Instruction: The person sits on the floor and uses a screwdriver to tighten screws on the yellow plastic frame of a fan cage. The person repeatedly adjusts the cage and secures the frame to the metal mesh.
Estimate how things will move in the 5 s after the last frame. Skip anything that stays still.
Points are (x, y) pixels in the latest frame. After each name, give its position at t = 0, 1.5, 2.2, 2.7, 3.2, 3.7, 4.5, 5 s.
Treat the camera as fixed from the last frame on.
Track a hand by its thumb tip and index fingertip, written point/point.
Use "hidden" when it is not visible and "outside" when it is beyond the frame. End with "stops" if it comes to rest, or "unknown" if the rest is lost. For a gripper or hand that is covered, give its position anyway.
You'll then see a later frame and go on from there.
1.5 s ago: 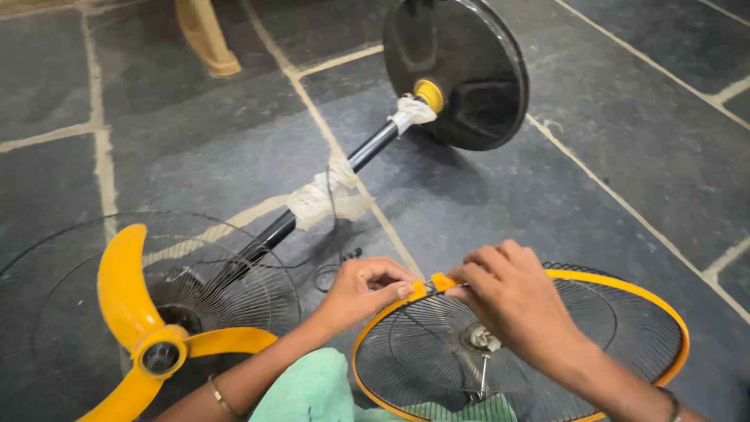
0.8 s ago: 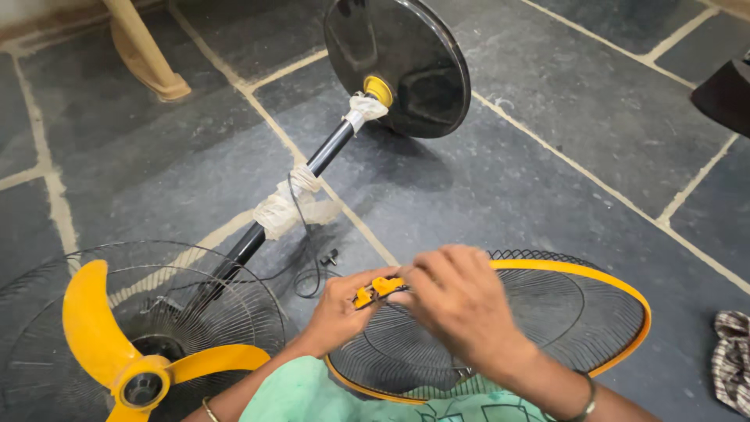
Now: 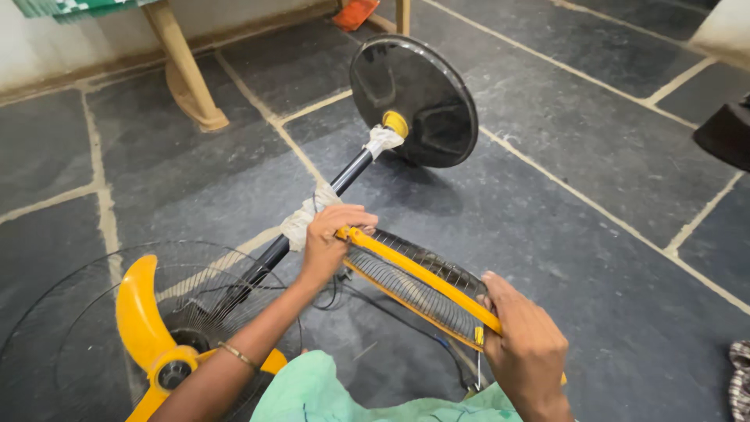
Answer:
wire fan cage with yellow rim: (431, 293) (444, 268) (451, 283) (450, 294) (437, 286) (425, 281) (428, 281) (421, 278)
yellow and black screwdriver: (479, 349) (466, 363) (477, 251) (436, 254) (435, 254) (430, 256) (427, 253) (424, 258)
left hand: (367, 232)/(370, 221) (358, 237)/(366, 215) (378, 252)/(382, 227) (375, 263)/(383, 238) (375, 262)/(382, 237) (377, 261)/(383, 235) (380, 257)/(385, 232) (386, 262)/(391, 237)
right hand: (488, 300)/(490, 279) (471, 352)/(468, 348) (501, 271)/(497, 240) (453, 271)/(449, 246) (450, 270)/(451, 247) (460, 288)/(443, 251) (441, 281)/(428, 234) (452, 272)/(430, 250)

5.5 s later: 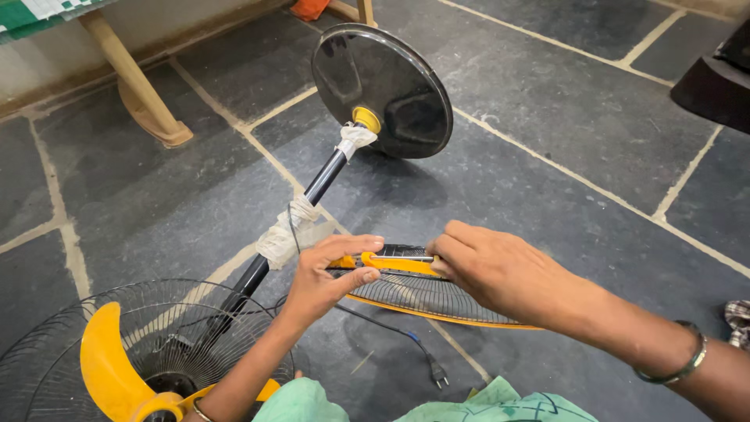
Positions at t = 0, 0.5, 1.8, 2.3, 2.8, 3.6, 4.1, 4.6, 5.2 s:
yellow and black screwdriver: (429, 259) (422, 254) (422, 249) (423, 245) (421, 241) (441, 241) (443, 225) (433, 231) (445, 232)
left hand: (376, 277)/(377, 247) (380, 277)/(372, 258) (380, 268)/(373, 248) (386, 270)/(379, 250) (390, 271)/(382, 250) (396, 265)/(392, 239) (407, 268)/(405, 237) (412, 263)/(404, 239) (409, 271)/(410, 238)
right hand: (437, 279)/(436, 257) (457, 268)/(435, 250) (458, 272)/(430, 243) (452, 256)/(440, 238) (450, 251)/(433, 227) (442, 262)/(442, 236) (439, 265)/(454, 238) (434, 269)/(448, 243) (441, 271)/(458, 242)

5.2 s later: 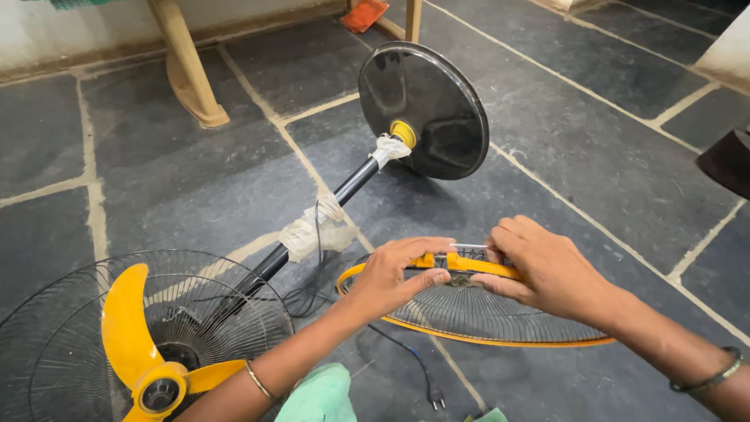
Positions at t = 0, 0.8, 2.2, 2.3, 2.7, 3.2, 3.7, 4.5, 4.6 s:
wire fan cage with yellow rim: (475, 302) (480, 298) (487, 289) (483, 291) (482, 290) (479, 292) (458, 267) (475, 288) (475, 288)
yellow and black screwdriver: (486, 246) (500, 245) (467, 254) (464, 253) (470, 250) (472, 251) (452, 267) (470, 254) (480, 250)
left hand: (449, 278)/(450, 247) (429, 273)/(440, 249) (431, 271)/(424, 253) (437, 274)/(429, 254) (449, 281)/(434, 260) (450, 281)/(435, 262) (426, 247)/(415, 242) (421, 262)/(420, 253) (427, 259)/(418, 251)
right hand: (477, 283)/(498, 258) (487, 282)/(512, 260) (463, 272)/(469, 243) (458, 274)/(461, 247) (463, 275)/(472, 255) (457, 270)/(466, 257) (449, 276)/(451, 266) (461, 271)/(464, 237) (480, 265)/(475, 237)

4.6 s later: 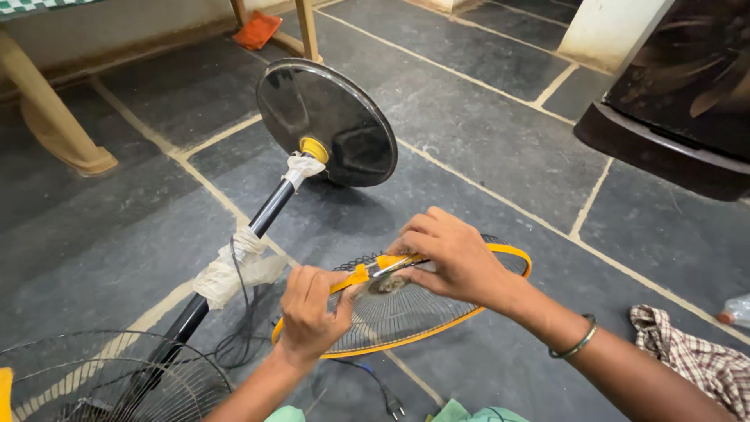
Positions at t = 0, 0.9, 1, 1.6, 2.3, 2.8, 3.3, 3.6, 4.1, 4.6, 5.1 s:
wire fan cage with yellow rim: (404, 302) (400, 304) (402, 306) (402, 308) (401, 308) (407, 307) (400, 308) (408, 309) (403, 305) (390, 311) (383, 305)
yellow and black screwdriver: (401, 264) (398, 258) (395, 260) (411, 257) (423, 264) (434, 261) (424, 263) (445, 278) (482, 293) (454, 306) (466, 292)
left hand: (354, 282)/(342, 277) (384, 281)/(375, 261) (389, 286)/(372, 263) (384, 270)/(375, 263) (377, 276)/(373, 245) (359, 273)/(356, 252) (359, 276)/(348, 258) (348, 283)/(347, 264) (340, 285)/(339, 264) (370, 275)/(381, 260) (339, 268)/(345, 253)
right hand: (404, 279)/(393, 253) (391, 283)/(394, 260) (396, 285)/(391, 260) (397, 288)/(399, 268) (412, 267)/(407, 247) (421, 265)/(415, 244) (409, 277)/(406, 253) (430, 282)/(424, 253) (455, 275)/(459, 255) (432, 279)/(439, 263) (454, 266)/(458, 253)

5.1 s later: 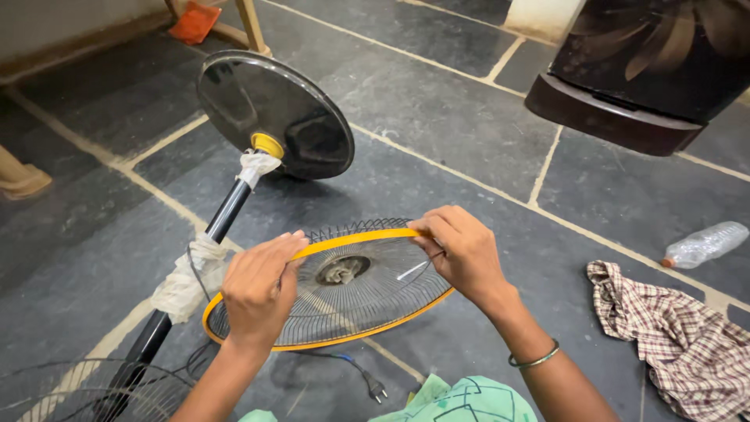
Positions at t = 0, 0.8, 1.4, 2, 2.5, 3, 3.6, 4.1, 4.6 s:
wire fan cage with yellow rim: (346, 286) (319, 283) (304, 287) (298, 289) (307, 281) (330, 280) (349, 278) (339, 291) (334, 288)
yellow and black screwdriver: (427, 263) (422, 261) (397, 269) (422, 276) (449, 250) (472, 227) (440, 225) (427, 252) (436, 258)
left hand: (297, 255)/(300, 239) (335, 242)/(331, 221) (350, 245)/(340, 225) (350, 255)/(354, 238) (319, 243)/(326, 229) (205, 210)/(195, 207) (225, 240)/(222, 227) (252, 240)/(252, 226) (249, 241)/(249, 230)
right hand: (413, 238)/(415, 225) (415, 229)/(422, 227) (379, 243)/(384, 233) (410, 236)/(419, 244) (426, 243)/(436, 231) (445, 209)/(453, 204) (429, 210)/(435, 204) (407, 224)/(413, 217) (409, 232)/(418, 224)

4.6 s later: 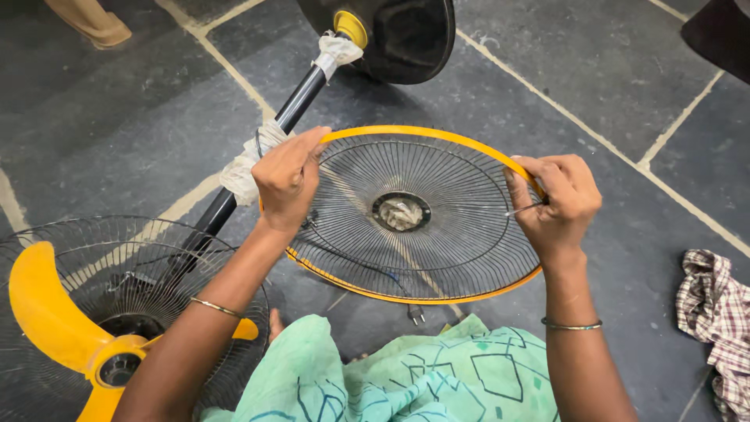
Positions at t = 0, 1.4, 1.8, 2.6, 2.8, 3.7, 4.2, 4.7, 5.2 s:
wire fan cage with yellow rim: (404, 215) (433, 207) (429, 198) (407, 205) (405, 216) (401, 238) (398, 225) (412, 215) (447, 215)
yellow and black screwdriver: (533, 206) (566, 199) (576, 194) (546, 197) (524, 202) (323, 223) (303, 188) (312, 185) (387, 160)
left hand: (320, 142)/(323, 129) (322, 243)/(321, 234) (316, 228)/(325, 224) (277, 212)/(275, 210) (284, 214)/(282, 214) (292, 226)/(297, 223) (297, 221)/(294, 210) (315, 200)/(310, 189) (359, 179)/(371, 150)
right hand: (506, 168)/(522, 161) (546, 175)/(558, 180) (552, 170)/(561, 174) (529, 185)/(535, 191) (512, 197)/(521, 194) (316, 222)/(313, 222) (309, 186)/(293, 173) (322, 172)/(323, 169) (400, 151)/(392, 144)

